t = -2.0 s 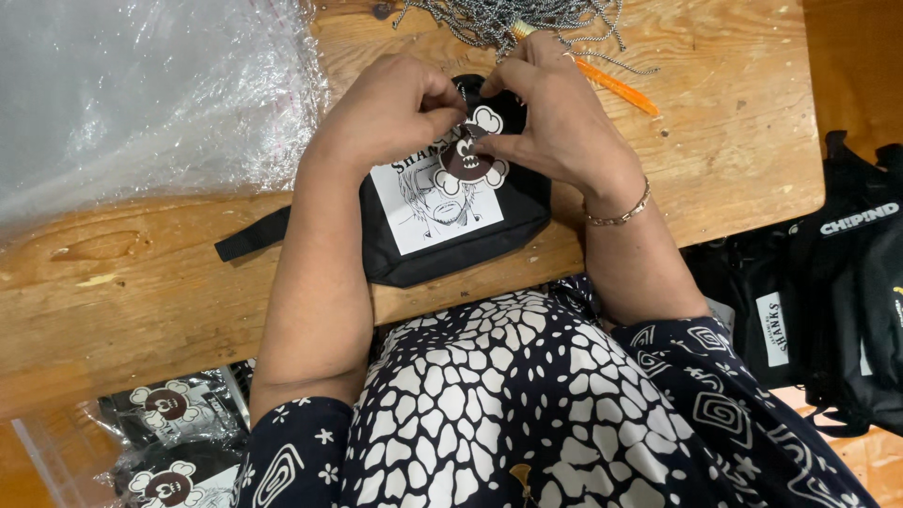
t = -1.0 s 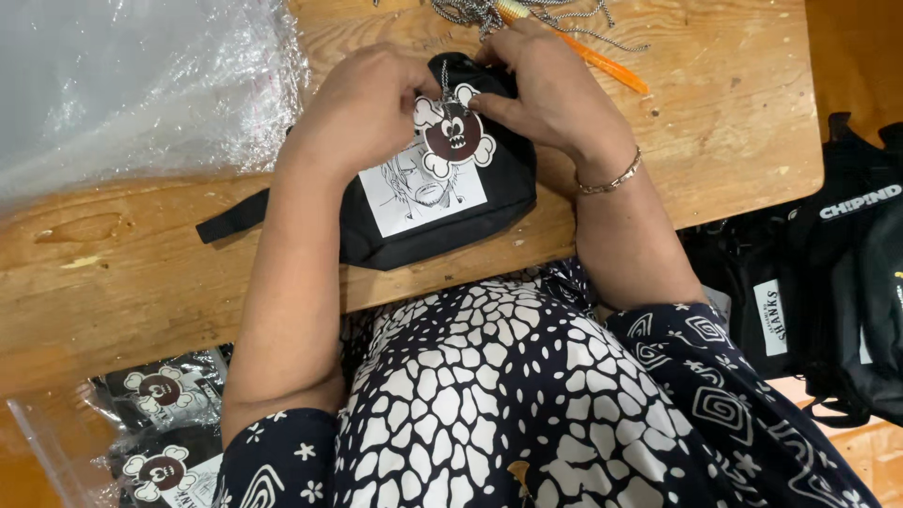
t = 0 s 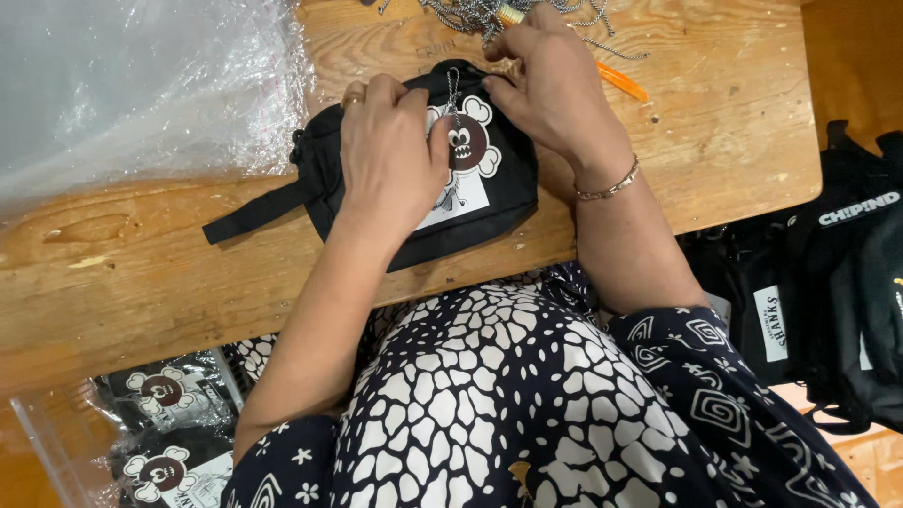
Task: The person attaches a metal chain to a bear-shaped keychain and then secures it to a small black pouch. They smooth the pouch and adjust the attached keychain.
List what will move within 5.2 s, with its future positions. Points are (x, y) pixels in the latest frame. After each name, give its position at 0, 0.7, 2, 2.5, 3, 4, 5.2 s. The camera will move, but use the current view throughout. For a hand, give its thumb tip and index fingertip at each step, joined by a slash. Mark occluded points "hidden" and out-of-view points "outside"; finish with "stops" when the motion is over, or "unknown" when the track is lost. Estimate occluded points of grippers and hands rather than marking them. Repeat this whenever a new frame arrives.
black pouch with white printed patch: (426, 168) (431, 160) (467, 150) (471, 150) (470, 149) (457, 136) (455, 139)
brown and white crossbones keychain: (460, 141) (491, 130) (491, 130) (491, 130) (545, 100) (560, 35) (560, 35)
left hand: (446, 118)/(423, 119) (462, 161)/(405, 97) (393, 82)/(388, 88) (440, 125)/(417, 33) (465, 135)/(426, 59) (444, 141)/(400, 42) (453, 153)/(429, 70)
right hand: (493, 82)/(491, 59) (511, 90)/(510, 75) (563, 50)/(547, 28) (388, 240)/(392, 163) (436, 206)/(441, 131) (429, 164)/(426, 86) (449, 220)/(450, 167)

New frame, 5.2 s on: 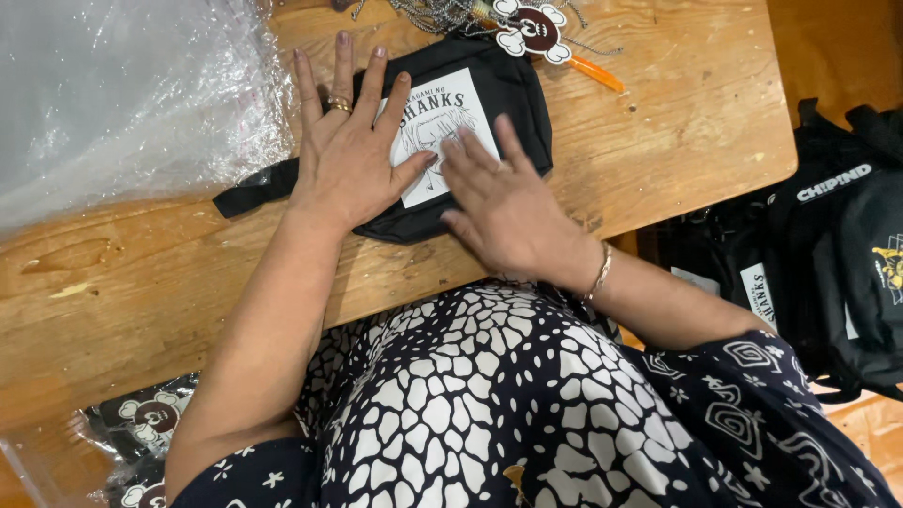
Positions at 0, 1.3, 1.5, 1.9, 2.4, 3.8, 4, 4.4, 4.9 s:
black pouch with white printed patch: (437, 138) (436, 138) (435, 139) (436, 143) (433, 141) (420, 141) (424, 142) (428, 154) (447, 143)
brown and white crossbones keychain: (532, 30) (532, 30) (532, 30) (532, 30) (532, 30) (464, 118) (472, 122) (472, 138) (492, 128)
left hand: (436, 152)/(407, 72) (441, 159)/(411, 78) (422, 148)/(407, 74) (417, 135)/(399, 75) (413, 121)/(398, 74) (461, 45)/(420, 53) (476, 76)/(425, 53) (478, 89)/(441, 66) (457, 52)/(399, 34)
right hand: (437, 220)/(435, 167) (449, 185)/(453, 130) (426, 175)/(448, 100) (429, 250)/(415, 184) (418, 191)/(414, 182) (445, 175)/(479, 169) (502, 89)/(514, 77) (484, 62)/(481, 34) (489, 69)/(493, 50)

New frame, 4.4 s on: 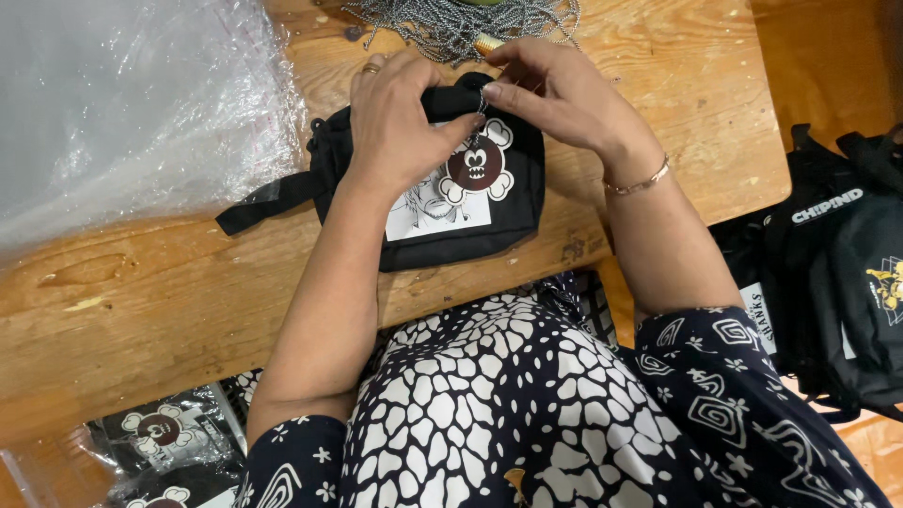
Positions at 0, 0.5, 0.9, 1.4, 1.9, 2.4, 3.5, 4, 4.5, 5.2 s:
black pouch with white printed patch: (433, 176) (452, 167) (451, 170) (466, 169) (466, 138) (448, 153) (436, 167) (426, 152) (412, 156) (394, 165)
brown and white crossbones keychain: (476, 162) (495, 153) (502, 166) (528, 177) (525, 165) (503, 184) (482, 201) (446, 195) (439, 197) (411, 213)
left hand: (481, 116)/(447, 95) (463, 83)/(408, 65) (407, 111)/(393, 106) (396, 57)/(394, 62) (394, 55)/(381, 81) (405, 110)/(400, 67) (402, 90)/(390, 75) (387, 41)/(357, 13) (445, 94)/(410, 32) (439, 126)/(406, 46)
right hand: (488, 92)/(485, 66) (493, 98)/(497, 81) (497, 118)/(502, 96) (455, 111)/(449, 106) (476, 68)/(495, 76) (448, 97)/(465, 95) (432, 122)/(442, 112) (427, 112)/(438, 45) (445, 117)/(459, 85) (442, 120)/(415, 68)

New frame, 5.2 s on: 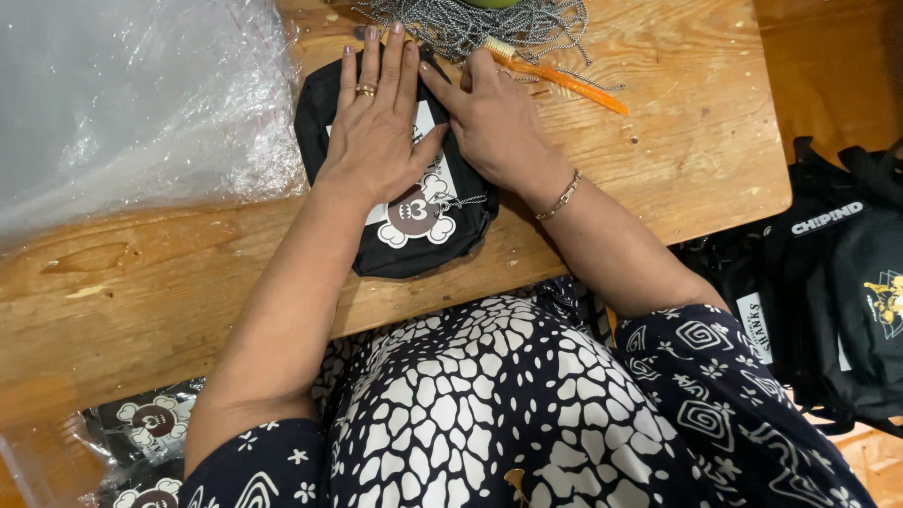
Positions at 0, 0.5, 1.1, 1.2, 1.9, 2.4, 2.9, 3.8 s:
left hand: (445, 125)/(413, 43) (424, 125)/(414, 43) (427, 121)/(415, 43) (428, 121)/(415, 42) (418, 101)/(410, 37) (403, 81)/(385, 21) (419, 93)/(396, 29) (420, 111)/(413, 37)
right hand: (448, 118)/(422, 66) (491, 176)/(442, 152) (488, 191)/(441, 185) (479, 175)/(447, 167) (415, 216)/(415, 182) (427, 139)/(404, 83) (438, 147)/(419, 127) (446, 125)/(446, 109)

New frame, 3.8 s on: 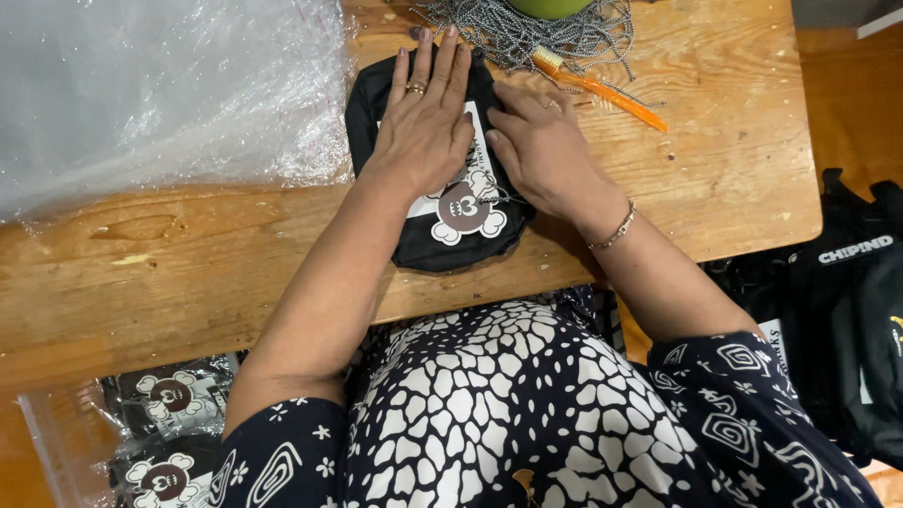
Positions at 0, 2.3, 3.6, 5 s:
black pouch with white printed patch: (439, 159) (459, 166) stops
brown and white crossbones keychain: (463, 207) (463, 207) (463, 207) (486, 214)
CHIPIND logo sticker: hidden (549, 7) (457, 143) (412, 153)
left hand: (465, 115)/(466, 44) outside (421, 88)/(436, 96) (401, 131)/(379, 126)
right hand: (491, 130)/(491, 114) outside/(574, 9) (458, 138)/(466, 132) (420, 155)/(408, 112)

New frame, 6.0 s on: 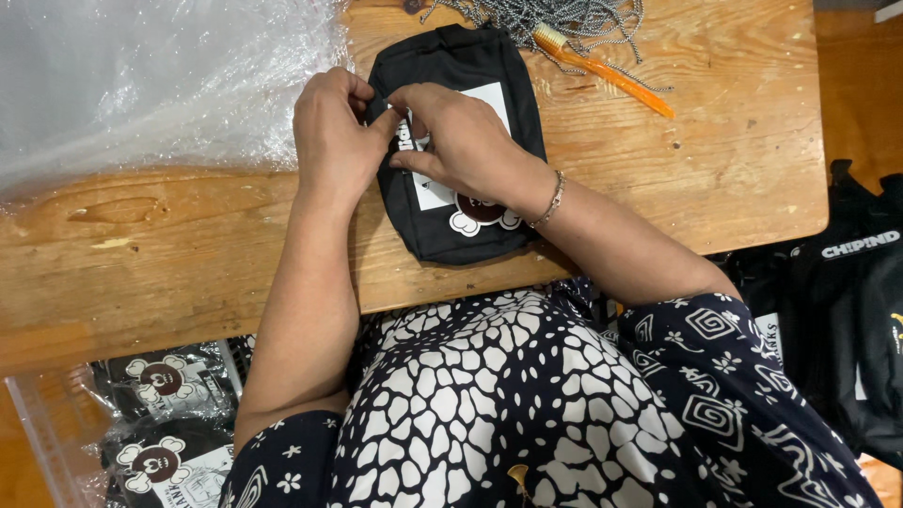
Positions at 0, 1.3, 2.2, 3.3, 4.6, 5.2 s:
left hand: (394, 111)/(370, 102) (404, 127)/(378, 100) (407, 131)/(375, 100) (397, 147)/(377, 104) (401, 145)/(375, 104) (405, 143)/(377, 105)
right hand: (394, 165)/(392, 105) (420, 159)/(411, 101) (423, 170)/(408, 123) (409, 175)/(403, 128) (412, 184)/(412, 124) (426, 165)/(438, 127)

